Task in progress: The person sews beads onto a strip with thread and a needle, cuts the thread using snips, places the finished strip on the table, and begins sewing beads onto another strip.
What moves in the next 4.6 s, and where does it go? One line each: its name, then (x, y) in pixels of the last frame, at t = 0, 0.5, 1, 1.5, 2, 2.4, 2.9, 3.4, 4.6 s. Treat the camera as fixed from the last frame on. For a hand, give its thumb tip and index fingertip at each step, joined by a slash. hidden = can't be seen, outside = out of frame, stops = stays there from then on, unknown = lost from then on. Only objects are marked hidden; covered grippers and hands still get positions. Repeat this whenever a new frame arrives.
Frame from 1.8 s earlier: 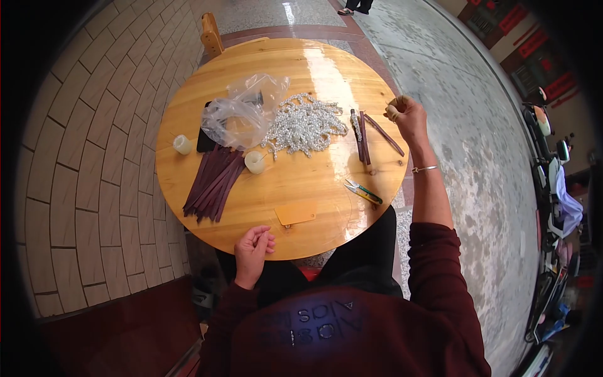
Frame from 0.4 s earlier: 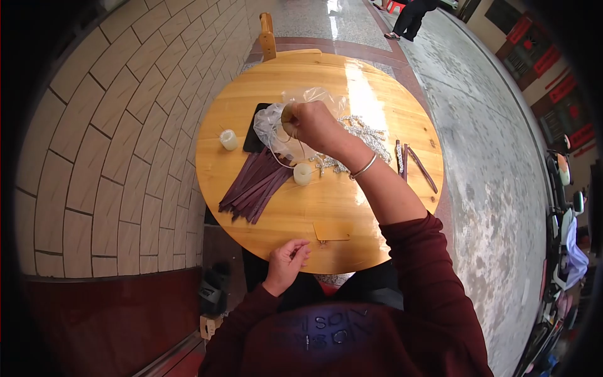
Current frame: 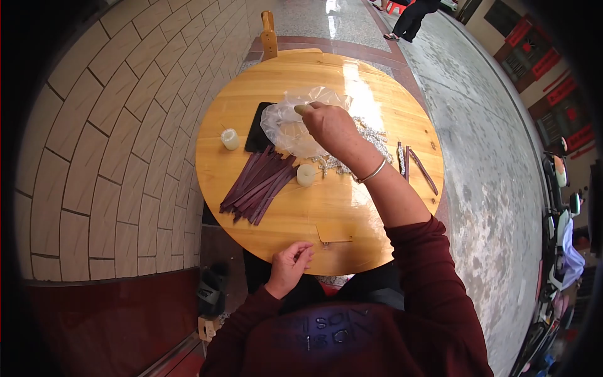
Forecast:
narrow maroon strip: (423, 171) (425, 170) (414, 168) (405, 160) stops
yellow and green thread snips: (399, 224) (399, 224) (399, 224) (399, 224) (401, 218) (395, 204) (402, 210) stops
left hand: (308, 250)/(311, 245) (276, 167)/(276, 159) (316, 194)/(316, 185) (434, 367)/(444, 367) (304, 231)/(305, 214) (293, 222)/(290, 211) (301, 213)/(296, 198) (301, 214)/(296, 200) (274, 206)/(264, 185)
right hand: (309, 119)/(307, 117) (435, 173)/(440, 164) (410, 175)/(417, 172) (405, 168)/(414, 159) (405, 227)/(407, 216) (391, 216)/(392, 205) (316, 174)/(317, 170) (316, 167)/(318, 167) (365, 252)/(359, 248)

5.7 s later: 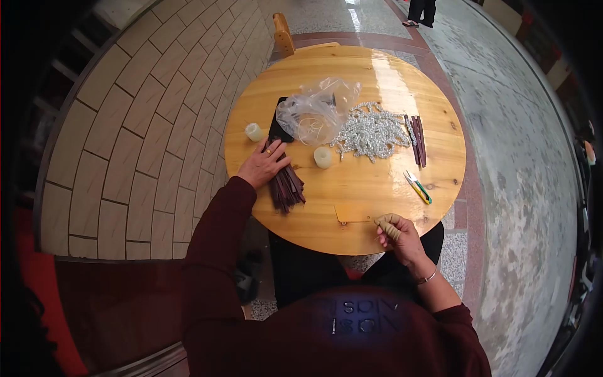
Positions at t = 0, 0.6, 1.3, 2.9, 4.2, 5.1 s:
bunch of maroon strips: (283, 179) (278, 165) stops
maroon fabric strip: hidden hidden hidden hidden (317, 219) (348, 240)
threaded sewing needle: (374, 221) (371, 224) (374, 222) (373, 224) (371, 241) (409, 228)
left hand: (277, 162)/(287, 157) (299, 179)/(276, 157) (285, 197)/(273, 172) (288, 181)/(287, 174) (304, 241)/(305, 230) (348, 239)/(351, 238)
right hand: (383, 222)/(379, 223) (379, 225)/(374, 228) (382, 224)/(378, 225) (381, 226)/(377, 227) (376, 241)/(371, 242) (413, 233)/(407, 230)

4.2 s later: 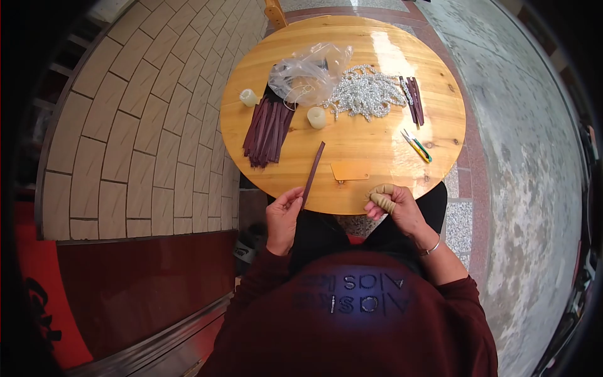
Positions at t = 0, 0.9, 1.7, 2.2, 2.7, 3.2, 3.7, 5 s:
maroon fabric strip: (312, 176) (344, 193) (341, 172) (343, 173) (344, 175) (353, 174) (366, 208) (364, 242)
threaded sewing needle: (368, 196) (407, 179) (346, 172) (348, 172) (351, 178) hidden hidden hidden
left hand: (300, 199)/(301, 188) (343, 192)/(346, 191) (340, 174)/(342, 169) (342, 176)/(342, 171) (341, 184)/(341, 182) (349, 179)/(348, 176) (360, 212)/(359, 213) (357, 245)/(357, 246)
right hand: (374, 195)/(369, 197) (411, 183)/(404, 181) (351, 175)/(351, 176) (353, 176)/(353, 179) (355, 183)/(357, 181) (372, 194)/(373, 193) (370, 215)/(376, 212) (371, 252)/(374, 249)

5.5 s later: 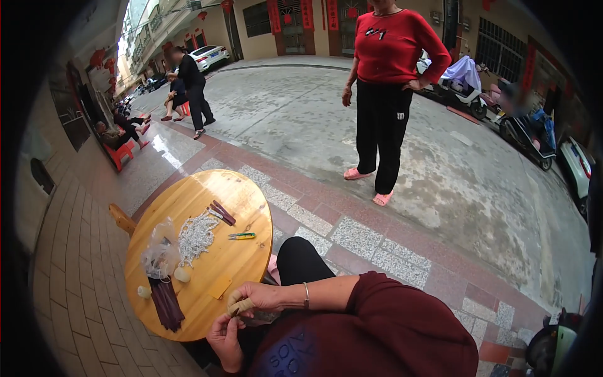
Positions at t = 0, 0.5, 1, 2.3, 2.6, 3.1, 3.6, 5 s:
maroon fabric strip: (232, 316) (197, 342) (164, 341) (196, 304) (199, 305) (210, 310) (212, 313) (183, 337)
threaded sewing needle: hidden hidden hidden (202, 296) (206, 304) (215, 307) (212, 312) hidden
left hand: (234, 318)/(233, 315) (201, 348)/(204, 345) (166, 348)/(167, 343) (196, 308)/(204, 303) (199, 309)/(207, 305) (208, 312)/(217, 313) (211, 317)/(219, 317) (184, 341)/(188, 337)
right hand: (232, 310)/(234, 313) (275, 169)/(267, 169) (415, 172)/(413, 174) (211, 296)/(204, 293) (214, 302)/(205, 300) (218, 307)/(210, 303) (218, 312)/(210, 309) (236, 256)/(241, 253)

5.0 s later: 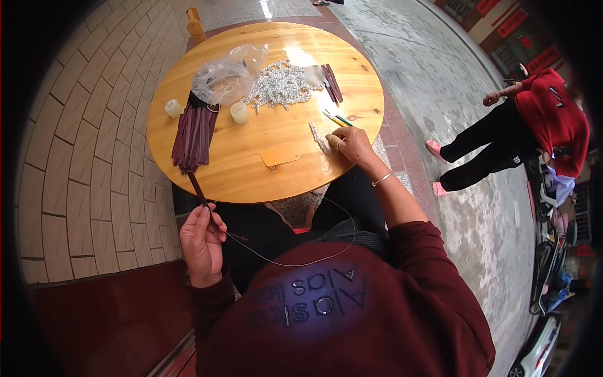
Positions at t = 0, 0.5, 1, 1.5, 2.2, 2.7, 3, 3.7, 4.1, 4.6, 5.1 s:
maroon fabric strip: (204, 202) (233, 188) (264, 178) (274, 183) (274, 199) (281, 208) (275, 186) (204, 205) (143, 237) (144, 227) (259, 167)
threaded sewing needle: hidden hidden hidden hidden hidden (286, 211) (281, 192) (378, 200) (377, 189) (375, 178) (373, 168)
short silver beaded trim: (318, 138) (317, 126) (317, 223) (291, 210) (274, 228) (272, 238) (272, 194) hidden hidden hidden (257, 177)
left hand: (202, 209)/(210, 205) (230, 194)/(238, 188) (264, 184)/(262, 171) (273, 194)/(270, 179) (272, 210)/(283, 197) (277, 214)/(291, 215) (271, 199)/(276, 195) (201, 214)/(203, 212) (142, 242)/(146, 239) (146, 232)/(151, 234) (254, 182)/(261, 179)
right hand: (328, 138)/(332, 138) (311, 132)/(317, 130) (304, 204)/(300, 197) (288, 194)/(284, 192) (303, 194)/(295, 179) (293, 212)/(293, 205) (297, 204)/(291, 190) (413, 192)/(390, 190) (539, 169)/(537, 170) (538, 184)/(538, 181) (392, 179)/(383, 171)

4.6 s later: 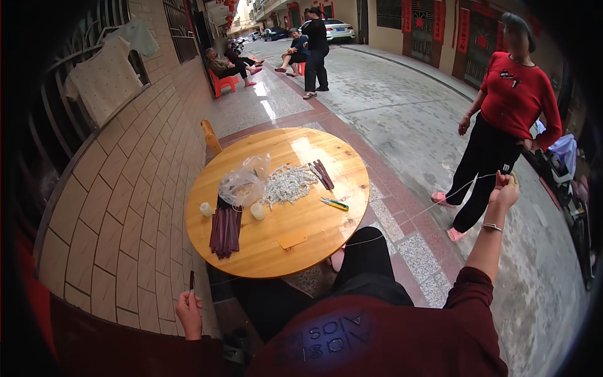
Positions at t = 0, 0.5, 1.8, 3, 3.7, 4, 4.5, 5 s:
maroon fabric strip: (191, 288) (267, 237) (281, 248) (286, 248) (287, 250) (287, 258) (284, 259) (226, 265)
threaded sewing needle: (319, 225) (322, 222) (284, 250) hidden hidden (291, 255) (341, 165) hidden
short silver beaded trim: hidden (266, 243) (280, 255) hidden (285, 256) (278, 266) (282, 263) (230, 283)
left hand: (192, 292)/(196, 295) (264, 245)/(269, 244) (279, 256)/(280, 249) (284, 255)/(280, 249) (284, 256)/(281, 249) (287, 260)/(288, 253) (279, 265)/(283, 258) (222, 270)/(229, 267)
right hand: (510, 173)/(509, 171) (333, 224)/(328, 222) (297, 256)/(288, 249) (295, 254)/(298, 251) (297, 241)/(292, 245) (294, 250)/(290, 251) (349, 160)/(343, 162) (509, 220)/(514, 232)

